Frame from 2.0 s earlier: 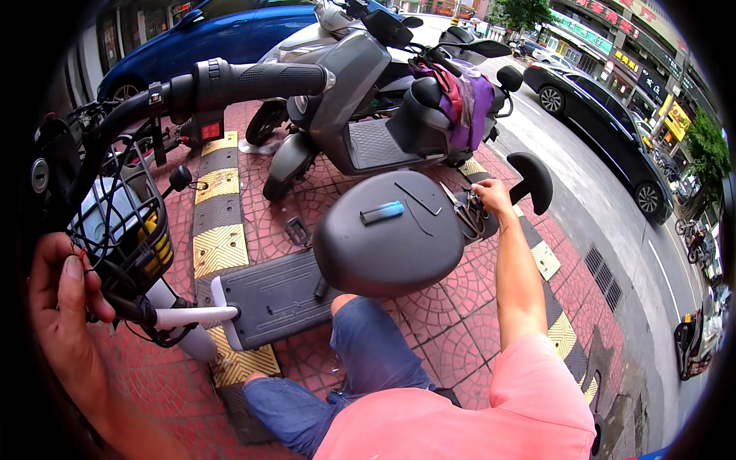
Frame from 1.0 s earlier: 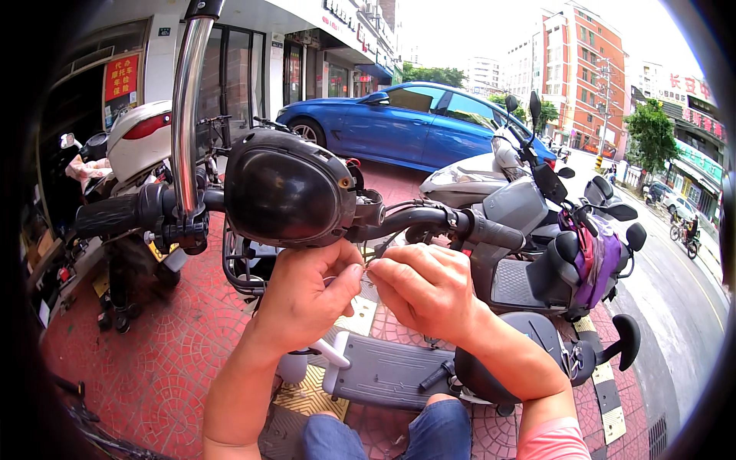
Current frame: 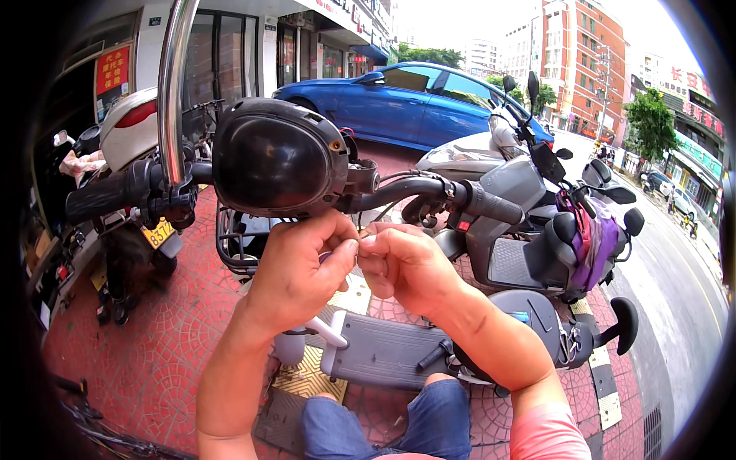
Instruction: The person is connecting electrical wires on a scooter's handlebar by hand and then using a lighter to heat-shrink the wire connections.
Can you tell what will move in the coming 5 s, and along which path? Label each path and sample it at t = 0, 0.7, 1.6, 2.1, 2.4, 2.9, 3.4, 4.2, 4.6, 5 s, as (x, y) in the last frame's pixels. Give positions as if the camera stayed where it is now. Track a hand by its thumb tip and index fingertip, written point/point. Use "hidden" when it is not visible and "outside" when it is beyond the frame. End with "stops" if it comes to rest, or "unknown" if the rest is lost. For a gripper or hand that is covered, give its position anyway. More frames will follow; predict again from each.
right hand: (369, 239)/(366, 246) (373, 250)/(375, 242) (379, 248)/(378, 230) (366, 247)/(371, 232) (367, 246)/(374, 250) (378, 248)/(380, 237) (365, 250)/(372, 241) (371, 244)/(376, 241) (365, 238)/(364, 248) (380, 246)/(373, 235)

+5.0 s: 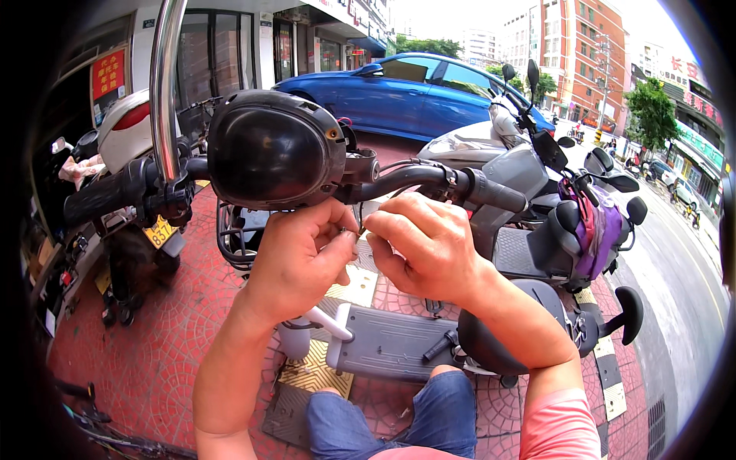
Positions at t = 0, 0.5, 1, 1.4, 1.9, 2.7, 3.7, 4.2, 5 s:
right hand: (381, 237)/(373, 225) (367, 233)/(368, 239) (374, 237)/(358, 224) (374, 235)/(366, 232) (380, 232)/(370, 230) (362, 231)/(358, 241) (369, 234)/(361, 233) (388, 238)/(370, 226) (400, 239)/(385, 236)

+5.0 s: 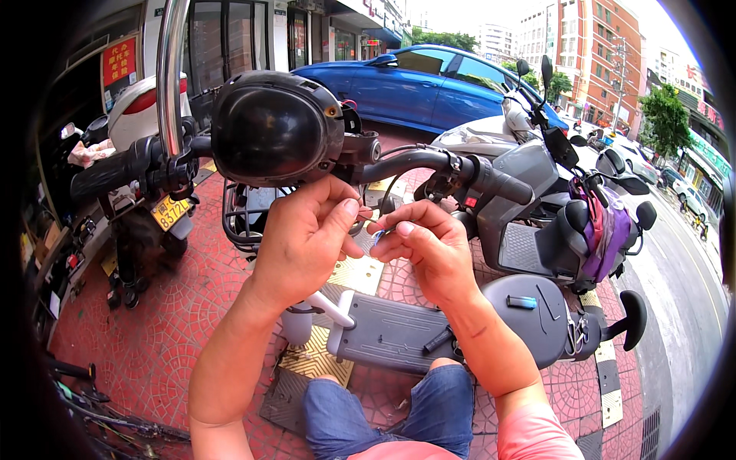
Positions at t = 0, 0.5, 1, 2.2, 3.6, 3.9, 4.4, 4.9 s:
thin electrical wires: (369, 222) (369, 225) (370, 224) (369, 211) (361, 206) (363, 206) (367, 205) (361, 203)
right hand: (402, 224)/(388, 221) (403, 228)/(387, 222) (395, 228)/(386, 218) (380, 213)/(377, 196) (366, 215)/(362, 199) (370, 216)/(368, 206) (373, 205)/(373, 201) (369, 211)/(367, 200)

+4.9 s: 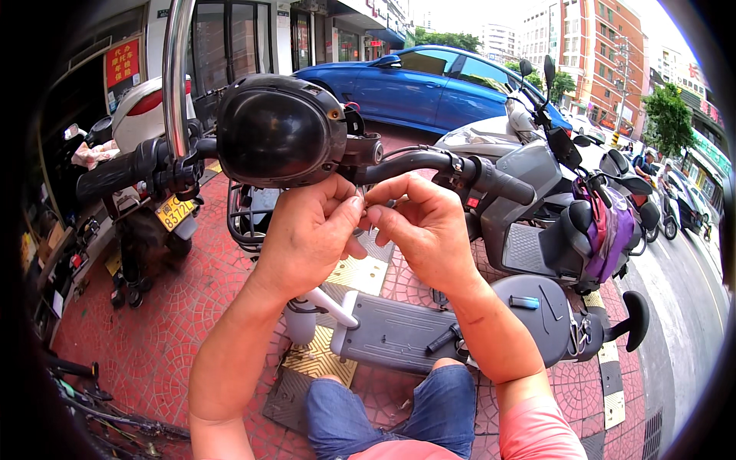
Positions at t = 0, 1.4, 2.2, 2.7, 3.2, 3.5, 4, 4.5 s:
thin electrical wires: (363, 204) (364, 214) (365, 220) (362, 220) (359, 222) (360, 215) (361, 214) (358, 206)
left hand: (357, 199)/(363, 211) (356, 221)/(356, 211) (357, 230)/(353, 228) (355, 233)/(351, 232) (352, 240)/(356, 240) (348, 239)/(363, 240) (358, 230)/(357, 184) (361, 218)/(359, 191)
right hand: (372, 211)/(369, 201) (377, 217)/(384, 225) (373, 216)/(374, 227) (371, 223)/(369, 228) (380, 240)/(370, 229) (371, 242)/(374, 230) (380, 214)/(378, 214) (376, 208)/(374, 204)

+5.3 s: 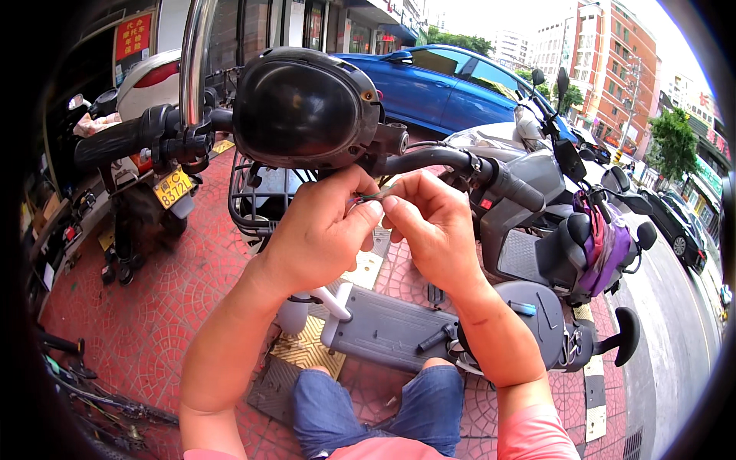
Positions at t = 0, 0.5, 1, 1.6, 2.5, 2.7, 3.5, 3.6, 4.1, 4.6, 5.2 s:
right hand: (388, 202)/(387, 203) (386, 204)/(387, 209) (391, 219)/(395, 206) (393, 276)/(396, 255) (407, 233)/(399, 206) (400, 219)/(390, 195) (392, 224)/(396, 199) (396, 220)/(393, 202) (395, 216)/(395, 208) (388, 207)/(386, 212) (393, 218)/(389, 203)

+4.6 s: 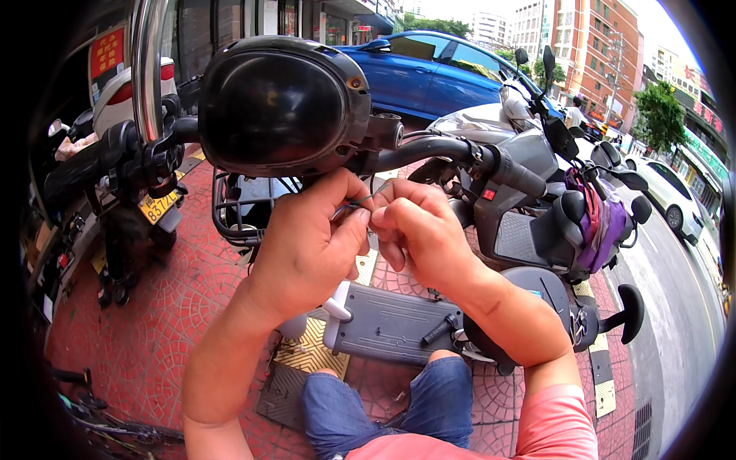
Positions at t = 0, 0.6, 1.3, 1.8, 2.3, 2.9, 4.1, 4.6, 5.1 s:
thin electrical wires: (363, 202) (362, 203) (365, 199) (368, 204) (362, 202) (362, 197) (367, 223) (367, 227) (372, 220)
left hand: (362, 216)/(364, 209) (359, 211)/(365, 211) (362, 214)/(363, 215) (360, 213)/(364, 211) (361, 212)/(365, 213) (361, 208)/(368, 204) (353, 225)/(358, 216) (355, 232)/(359, 220) (367, 223)/(360, 220)
right hand: (382, 207)/(379, 213) (388, 218)/(384, 204) (392, 223)/(386, 202) (380, 219)/(381, 229) (386, 227)/(388, 200) (389, 225)/(390, 232) (382, 236)/(374, 214) (375, 237)/(373, 226) (385, 215)/(374, 221)

